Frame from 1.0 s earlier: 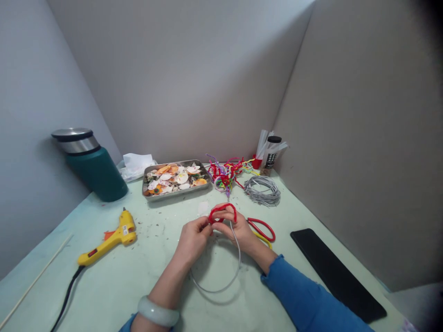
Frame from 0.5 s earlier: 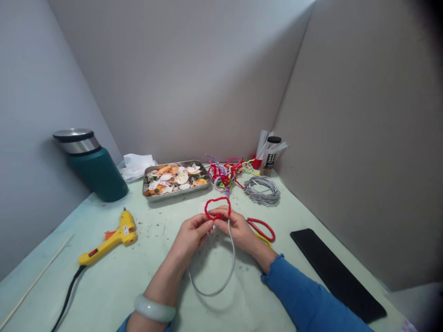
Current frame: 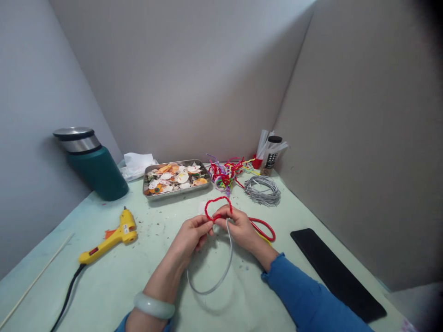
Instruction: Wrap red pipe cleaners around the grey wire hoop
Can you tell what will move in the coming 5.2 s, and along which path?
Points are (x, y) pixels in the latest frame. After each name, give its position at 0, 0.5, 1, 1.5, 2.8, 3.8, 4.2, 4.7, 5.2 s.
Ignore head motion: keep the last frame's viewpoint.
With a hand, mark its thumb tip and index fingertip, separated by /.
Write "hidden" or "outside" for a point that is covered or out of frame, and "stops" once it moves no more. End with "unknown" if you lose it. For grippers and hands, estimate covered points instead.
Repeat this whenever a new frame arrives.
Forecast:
grey wire hoop: (206, 292) (211, 295) (209, 292) (207, 287) (208, 286) (213, 281) (213, 281) (211, 310) (213, 318)
red pipe cleaner: (215, 207) (214, 207) (220, 212) (222, 219) (214, 223) (216, 218) (217, 219) (226, 234) (225, 233)
left hand: (215, 222)/(214, 227) (214, 224)/(213, 232) (210, 227)/(215, 229) (207, 224)/(212, 227) (210, 217)/(211, 219) (213, 219)/(211, 220) (214, 221)/(212, 223) (222, 234)/(217, 238) (224, 237)/(223, 243)
right hand: (217, 220)/(216, 219) (218, 225)/(216, 221) (220, 232)/(214, 208) (220, 224)/(218, 231) (224, 209)/(219, 218) (218, 221)/(220, 224) (217, 221)/(219, 224) (218, 224)/(221, 229) (215, 229)/(218, 231)

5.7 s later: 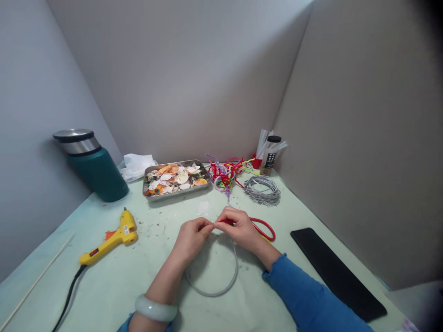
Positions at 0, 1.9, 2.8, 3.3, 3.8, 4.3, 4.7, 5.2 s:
grey wire hoop: (213, 295) (216, 291) (215, 289) (213, 284) (215, 291) (215, 291) (216, 290) (220, 288)
red pipe cleaner: (227, 222) (218, 228) (218, 231) (213, 223) (216, 221) stops
left hand: (215, 226)/(213, 235) (213, 224)/(210, 228) (213, 224)/(212, 226) (213, 222)/(212, 224) (215, 224)/(215, 226) (212, 225)/(213, 223) stops

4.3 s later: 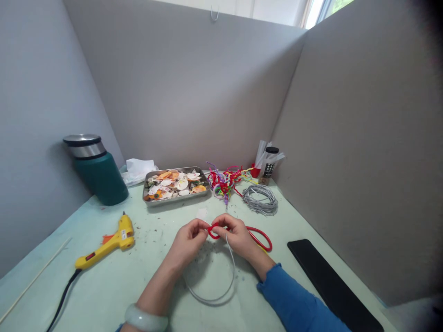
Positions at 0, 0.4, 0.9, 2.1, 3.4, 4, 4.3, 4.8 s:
grey wire hoop: (210, 301) (211, 300) (215, 297) (212, 302) (217, 292) (218, 294) (219, 293) (219, 297)
red pipe cleaner: (211, 230) (212, 228) (213, 227) (217, 229) (213, 212) (210, 211) (203, 213) (206, 216)
left hand: (209, 232)/(210, 231) (212, 228)/(210, 231) (212, 226)/(209, 230) (215, 231)/(211, 234) (214, 228)/(210, 229) (212, 224)/(208, 231) (212, 224)/(207, 230) (213, 227)/(207, 231)
right hand: (214, 229)/(213, 228) (210, 236)/(213, 241) (210, 238)/(214, 244) (220, 224)/(217, 227) (213, 229)/(214, 226) stops

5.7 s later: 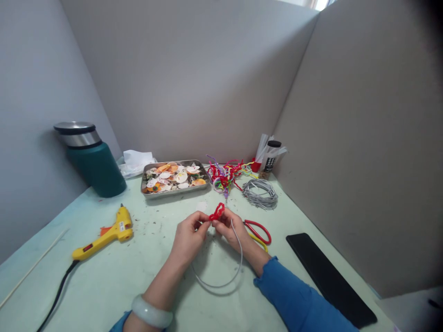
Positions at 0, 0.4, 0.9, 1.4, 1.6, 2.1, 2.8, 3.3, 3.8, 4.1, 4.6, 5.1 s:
grey wire hoop: (217, 286) (214, 286) (206, 286) (212, 289) (212, 288) (213, 286) (213, 294) (215, 296) (215, 291) (214, 291) (210, 289) (211, 282)
red pipe cleaner: (218, 213) (206, 212) (205, 210) (209, 212) (210, 211) (205, 211) (221, 224) (222, 221) (223, 222) (225, 234) (212, 221) (212, 217)
right hand: (213, 222)/(216, 222) (214, 220)/(214, 216) (213, 222)/(212, 219) (212, 222)/(214, 221) (213, 221)/(214, 221) (214, 221)/(213, 213) (213, 226)/(211, 227) (214, 226)/(212, 225) (216, 225)/(210, 220) (215, 223)/(208, 218) (210, 227)/(211, 225) (212, 224)/(213, 230)

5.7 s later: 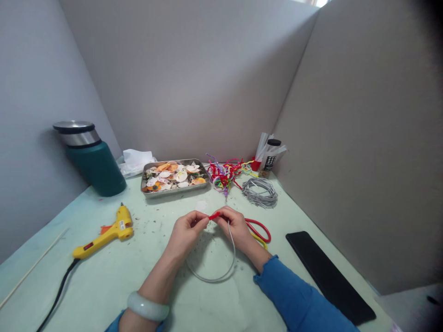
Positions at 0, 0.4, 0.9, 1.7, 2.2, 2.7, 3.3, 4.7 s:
grey wire hoop: (211, 280) (218, 283) (222, 283) (221, 284) (220, 283) (215, 290) (190, 259) (207, 268)
red pipe cleaner: (215, 216) (214, 218) (215, 217) (206, 210) (209, 210) (205, 211) (206, 210) (204, 213)

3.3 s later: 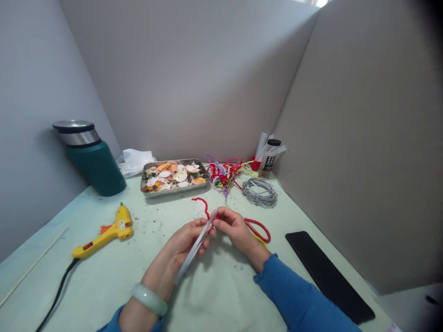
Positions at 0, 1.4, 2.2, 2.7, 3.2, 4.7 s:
grey wire hoop: (190, 258) (206, 268) (216, 280) (216, 282) (206, 276) (215, 293)
red pipe cleaner: (206, 209) (204, 213) (206, 212) (207, 211) (206, 211) (211, 220)
left hand: (214, 227)/(212, 225) (211, 220)/(206, 224) (210, 219)/(208, 222) (209, 219)/(209, 224) (213, 220)/(210, 224) (216, 224)/(211, 234)
right hand: (214, 222)/(213, 220) (215, 218)/(209, 214) (217, 215)/(211, 213) (215, 216)/(210, 214) (218, 210)/(216, 212) (213, 223)/(212, 226)

